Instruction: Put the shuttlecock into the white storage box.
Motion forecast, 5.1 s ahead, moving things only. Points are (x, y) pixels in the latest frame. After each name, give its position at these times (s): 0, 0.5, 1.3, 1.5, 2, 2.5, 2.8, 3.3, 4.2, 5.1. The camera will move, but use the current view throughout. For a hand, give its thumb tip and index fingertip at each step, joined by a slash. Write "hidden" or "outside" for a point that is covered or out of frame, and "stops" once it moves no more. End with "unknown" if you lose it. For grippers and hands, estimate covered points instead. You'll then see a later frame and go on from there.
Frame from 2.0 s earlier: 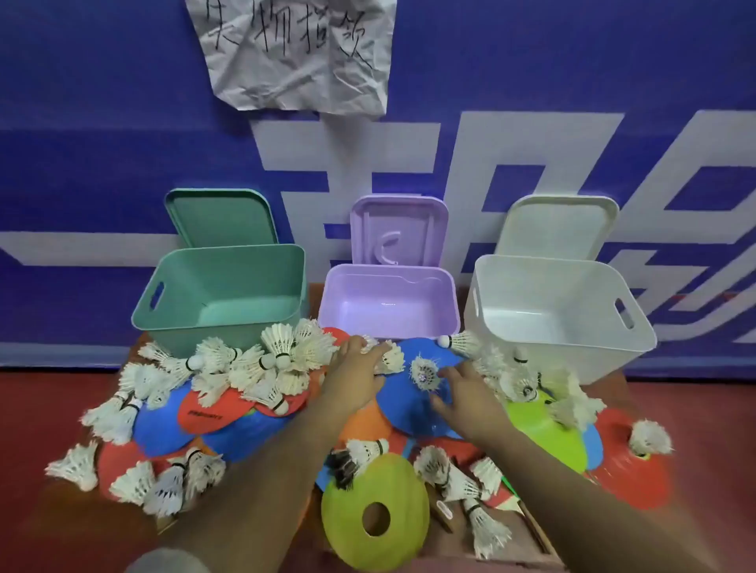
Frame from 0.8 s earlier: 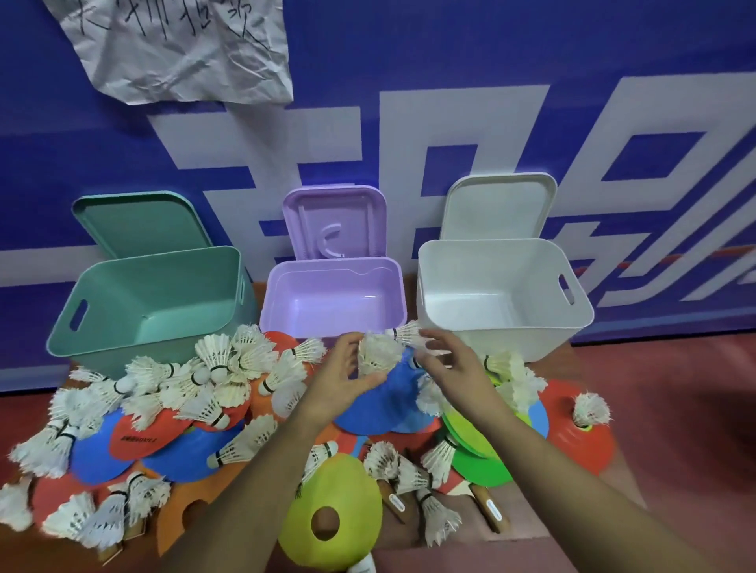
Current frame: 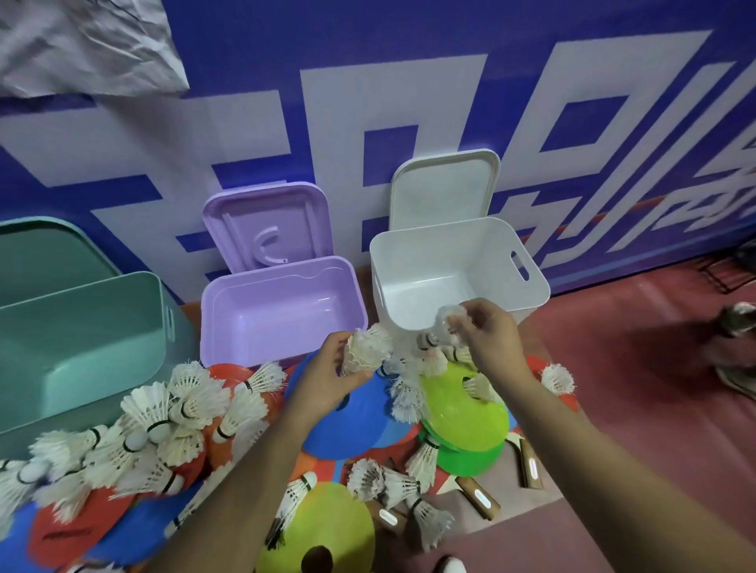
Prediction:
stack of white shuttlecocks: (366, 350) (378, 333) (391, 308) (439, 282) (452, 304) hidden hidden hidden hidden hidden
white shuttlecock: (446, 327) (413, 343) (428, 285) hidden hidden hidden hidden hidden hidden hidden
stack of white shuttlecocks: hidden hidden (430, 355) (430, 355) (430, 355) (430, 355) (430, 355) (429, 357) (485, 350) (488, 349)
white shuttlecock: (556, 379) (556, 379) (556, 379) (556, 379) (556, 379) (556, 379) (556, 379) (556, 379) hidden (573, 318)
left hand: (373, 374)/(360, 338) (383, 365)/(365, 330) (392, 337)/(375, 302) (430, 306)/(408, 273) (440, 317)/(435, 293) (434, 317)/(432, 310) (427, 362)/(430, 337) (420, 366)/(418, 353) (491, 379)/(481, 353) (508, 371)/(486, 351)
right hand: (454, 317)/(456, 319) (424, 317)/(423, 323) (446, 284)/(454, 289) (473, 280)/(476, 266) (473, 300)/(473, 295) (487, 295)/(482, 289) (492, 364)/(498, 355) (491, 390)/(494, 390) (542, 341)/(533, 339) (597, 316)/(594, 318)

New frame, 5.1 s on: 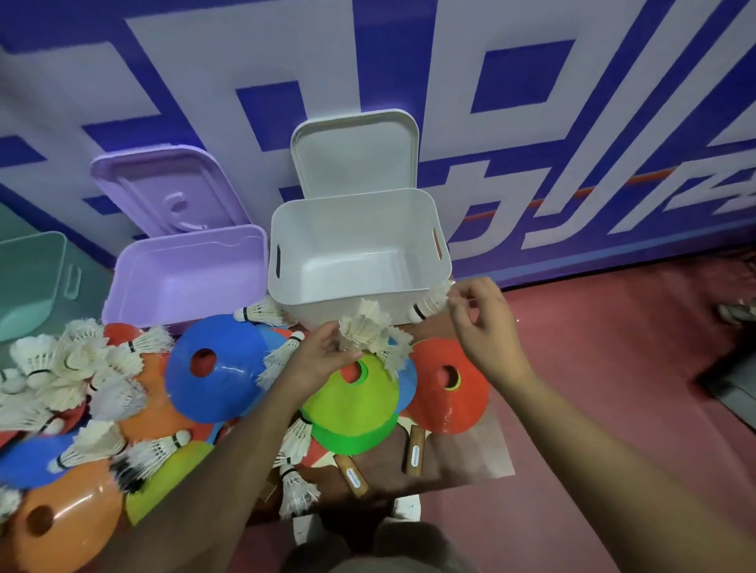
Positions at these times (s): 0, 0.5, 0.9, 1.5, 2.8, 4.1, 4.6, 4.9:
stack of white shuttlecocks: (369, 330) (319, 341) (302, 340) (300, 347) (339, 258) (353, 266) stops
white shuttlecock: (432, 302) (328, 320) hidden hidden hidden hidden hidden hidden
stack of white shuttlecocks: (279, 360) (279, 360) (279, 360) (279, 360) (279, 360) (288, 360) (279, 353) (278, 343)
white shuttlecock: hidden hidden hidden hidden (365, 337) (361, 334) (366, 334) (318, 341)
left hand: (364, 355)/(354, 331) (315, 377)/(309, 341) (297, 378)/(291, 345) (294, 389)/(284, 356) (312, 273)/(311, 237) (285, 354)/(268, 351) (276, 357)/(262, 363) unknown
right hand: (458, 302)/(451, 304) (349, 309)/(349, 319) (311, 343)/(311, 330) (379, 361)/(389, 370) (371, 261)/(370, 238) (358, 348)/(370, 335) (372, 351)/(384, 338) (323, 352)/(335, 334)

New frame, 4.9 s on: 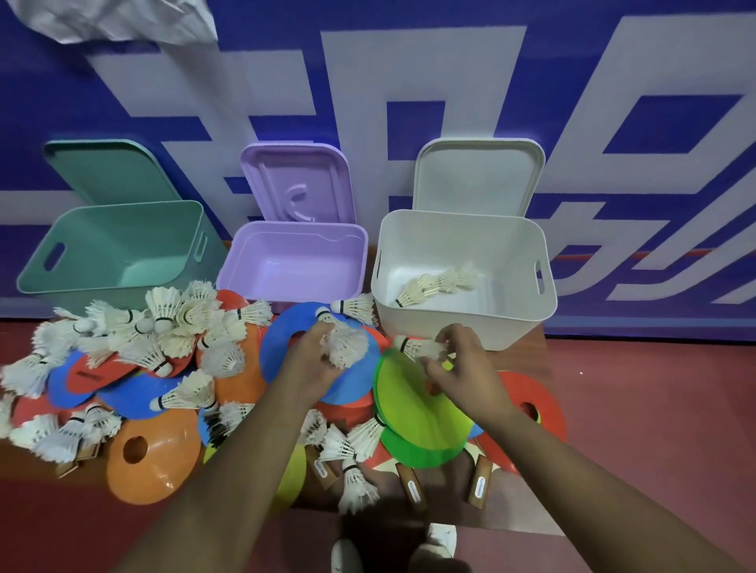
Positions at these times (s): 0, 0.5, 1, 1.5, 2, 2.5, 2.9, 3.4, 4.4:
stack of white shuttlecocks: (368, 341) (378, 321) (444, 270) (437, 298) (402, 294) (402, 294) (402, 294) hidden hidden
stack of white shuttlecocks: (357, 308) (357, 308) (357, 308) (357, 308) (357, 308) (359, 308) (360, 305) (325, 312) (141, 334)
white shuttlecock: hidden hidden (457, 348) (457, 348) (457, 348) (450, 346) (423, 330) (347, 300) hidden
right hand: (424, 360)/(439, 345) (394, 332)/(417, 306) (471, 275)/(491, 261) (476, 293)/(484, 298) (484, 355)/(488, 361) (459, 352)/(464, 357) (436, 343)/(437, 345) (356, 312)/(359, 316) (223, 359)/(225, 357)

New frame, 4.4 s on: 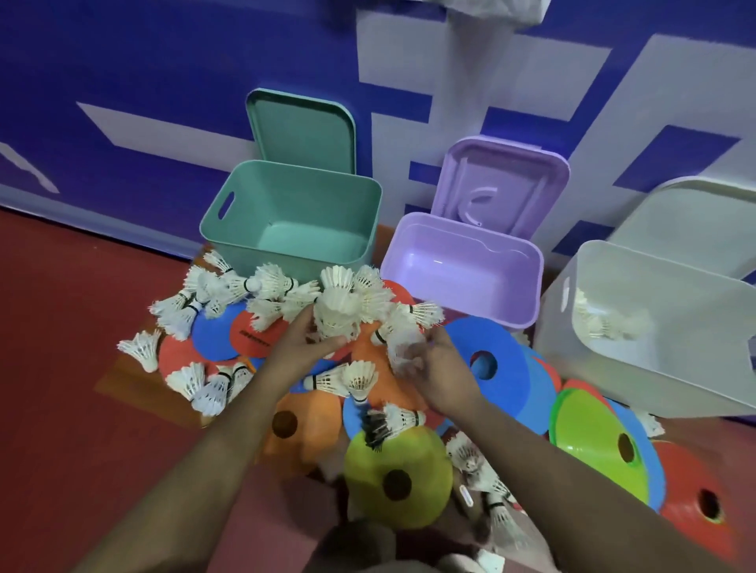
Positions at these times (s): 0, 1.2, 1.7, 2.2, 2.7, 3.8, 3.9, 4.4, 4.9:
stack of white shuttlecocks: (337, 317) (368, 295) (516, 300) (660, 334) (631, 334) (613, 336) stops
white shuttlecock: (405, 345) (423, 304) hidden hidden hidden hidden hidden hidden hidden
black and white shuttlecock stack: (390, 423) (390, 423) (390, 423) hidden hidden (387, 424) (386, 426) (413, 397) (422, 388)
white shuttlecock: (360, 380) (360, 380) hidden hidden hidden hidden hidden (361, 381) (363, 350)
left hand: (348, 340)/(334, 305) (369, 327)/(366, 293) (492, 323)/(498, 278) (638, 340)/(642, 314) (620, 337)/(620, 316) (383, 430)/(391, 402) (378, 424)/(388, 406) (349, 392)/(354, 362) (349, 351)/(349, 356)
right hand: (409, 363)/(406, 359) (432, 305)/(438, 319) (558, 315)/(567, 303) (684, 359)/(708, 344) (658, 348)/(660, 337) (413, 434)/(407, 405) (412, 431)/(408, 408) (425, 422)/(437, 412) (420, 413)/(443, 406)

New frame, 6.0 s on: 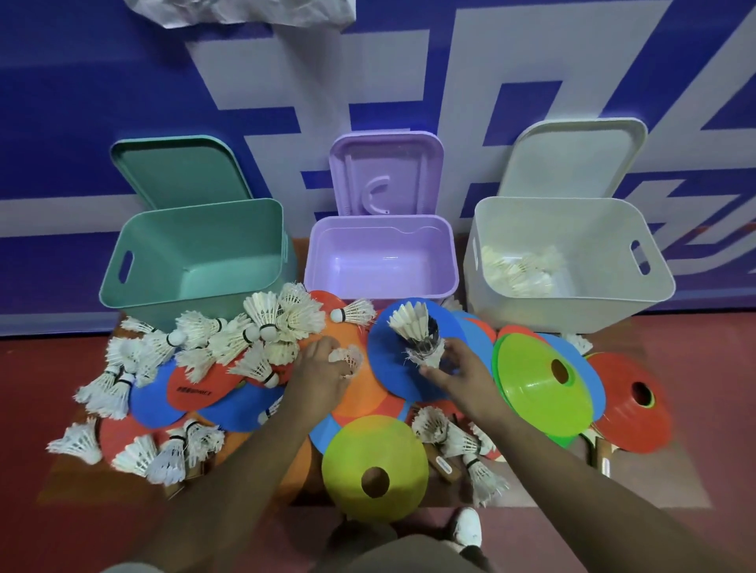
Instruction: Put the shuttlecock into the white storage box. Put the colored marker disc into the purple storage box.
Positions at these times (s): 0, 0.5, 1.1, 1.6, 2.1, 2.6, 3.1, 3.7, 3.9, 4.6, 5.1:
black and white shuttlecock stack: (418, 336) (420, 317) (555, 259) (565, 241) (537, 274) (528, 286) stops
white shuttlecock: (410, 320) (404, 306) hidden hidden hidden hidden hidden hidden hidden hidden hidden
white shuttlecock: (345, 359) (361, 292) hidden hidden hidden hidden hidden hidden hidden hidden hidden
lime green marker disc: (542, 384) (542, 384) (542, 384) (542, 384) (542, 384) (542, 384) (544, 383) (542, 357) (558, 364) (357, 327) (348, 318)
left hand: (344, 386)/(344, 381) (365, 296)/(363, 289) (562, 265)/(530, 217) (560, 255)/(560, 231) (526, 283)/(527, 256) (498, 352)/(500, 350) (517, 388)/(501, 382) (508, 370)/(513, 362) (480, 353)/(467, 346) (361, 315)/(344, 309) (363, 319)/(350, 303)
right hand: (419, 366)/(435, 358) (432, 350)/(434, 327) (542, 301)/(589, 222) (606, 226)/(625, 206) (570, 278)/(580, 278) (572, 361)/(576, 351) (572, 384)/(580, 386) (591, 367)/(577, 369) (584, 357)/(583, 347) (404, 352)/(405, 347) (416, 342)/(462, 348)

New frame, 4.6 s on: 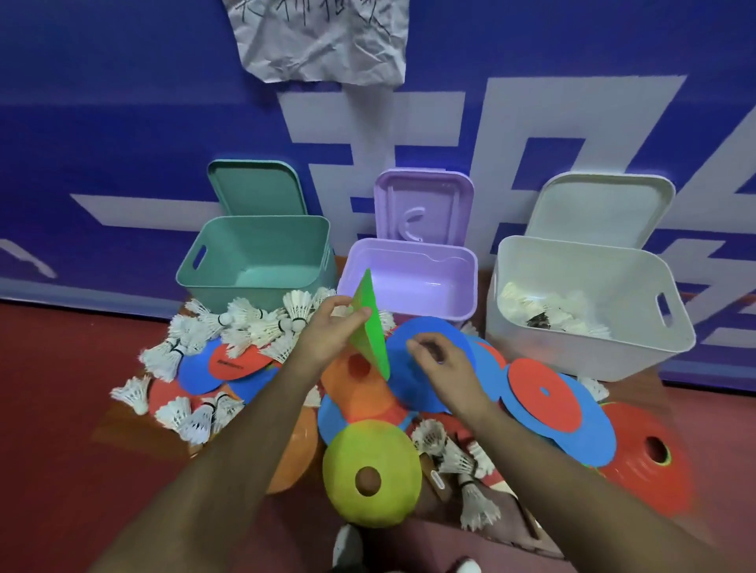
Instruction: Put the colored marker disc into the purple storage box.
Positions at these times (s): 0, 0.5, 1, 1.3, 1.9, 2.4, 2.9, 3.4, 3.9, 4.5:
lime green marker disc: (370, 323) (364, 317) (378, 330) (373, 331) (390, 336) (423, 309) (427, 272) (433, 277) (441, 283) (445, 285)
blue marker disc: (428, 363) (425, 363) (426, 372) (430, 371) (427, 346) (440, 313) (451, 279) (452, 283) (459, 288) (470, 296)
left hand: (373, 311)/(362, 306) (377, 319)/(369, 305) (394, 333)/(387, 312) (387, 342)/(379, 319) (405, 329)/(392, 316) (422, 314)/(414, 301) (411, 257)/(388, 260) (424, 273)/(409, 268) (427, 280)/(416, 277) (441, 369)/(428, 360)
right hand: (407, 351)/(410, 349) (425, 354)/(470, 369) (438, 363)/(463, 386) (431, 365)/(459, 391) (432, 355)/(430, 344) (438, 344)/(426, 316) (449, 270)/(463, 251) (458, 284)/(464, 267) (464, 296)/(469, 287) (477, 375)/(506, 370)

